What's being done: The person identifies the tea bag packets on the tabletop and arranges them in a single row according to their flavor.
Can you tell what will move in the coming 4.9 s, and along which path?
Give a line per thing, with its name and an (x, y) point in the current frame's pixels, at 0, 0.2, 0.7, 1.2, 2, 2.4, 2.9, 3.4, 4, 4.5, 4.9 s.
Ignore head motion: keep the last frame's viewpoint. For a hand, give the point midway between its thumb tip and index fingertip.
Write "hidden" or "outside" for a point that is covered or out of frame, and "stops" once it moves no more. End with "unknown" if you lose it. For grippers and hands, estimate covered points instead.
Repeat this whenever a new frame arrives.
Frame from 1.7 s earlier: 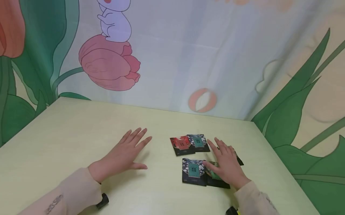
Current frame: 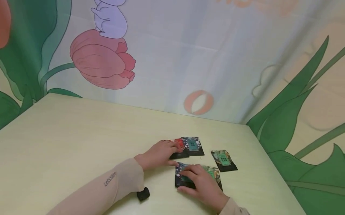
red tea packet: (178, 149) (178, 149) (177, 149) (173, 151) (167, 153) (163, 154) (159, 158) (152, 163) (142, 166) (136, 169) (132, 171)
left hand: (179, 154) (179, 153) (176, 152) (172, 154) (167, 156) (163, 158) (157, 162) (150, 166) (141, 170) (135, 174) (131, 176)

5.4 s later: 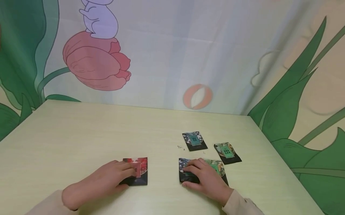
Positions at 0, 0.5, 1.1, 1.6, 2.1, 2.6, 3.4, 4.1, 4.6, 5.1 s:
blue floral tea packet: (191, 171) (188, 170) (178, 169) (170, 169) (163, 169) (161, 171) stops
blue floral tea packet: (195, 141) (195, 141) (195, 141) (195, 141) (195, 141) (195, 141) (195, 141) (194, 142) (192, 143) (188, 147)
right hand: (181, 171) (177, 170) (170, 169) (163, 170) (157, 170) (154, 172) (168, 157) (190, 141) (188, 142) (185, 146)

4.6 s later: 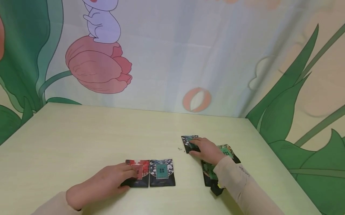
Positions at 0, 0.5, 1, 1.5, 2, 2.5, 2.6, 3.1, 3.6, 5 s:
blue floral tea packet: (192, 145) (188, 149) (186, 155) (186, 161) (185, 165) (185, 169) (185, 169) stops
right hand: (188, 144) (185, 148) (183, 154) (182, 161) (182, 165) (182, 168) (182, 168) (181, 170) (182, 169) (203, 171)

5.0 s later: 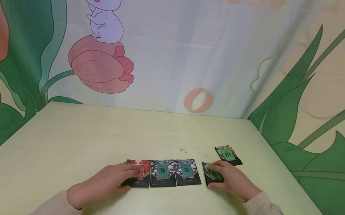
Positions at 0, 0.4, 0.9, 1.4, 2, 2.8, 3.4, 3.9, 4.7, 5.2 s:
green tea packet: (216, 174) (215, 173) (212, 171) (210, 171) stops
right hand: (204, 171) (203, 170) (202, 168) (200, 168) (199, 168) (206, 160) (217, 151) (218, 151) (218, 154) (219, 157)

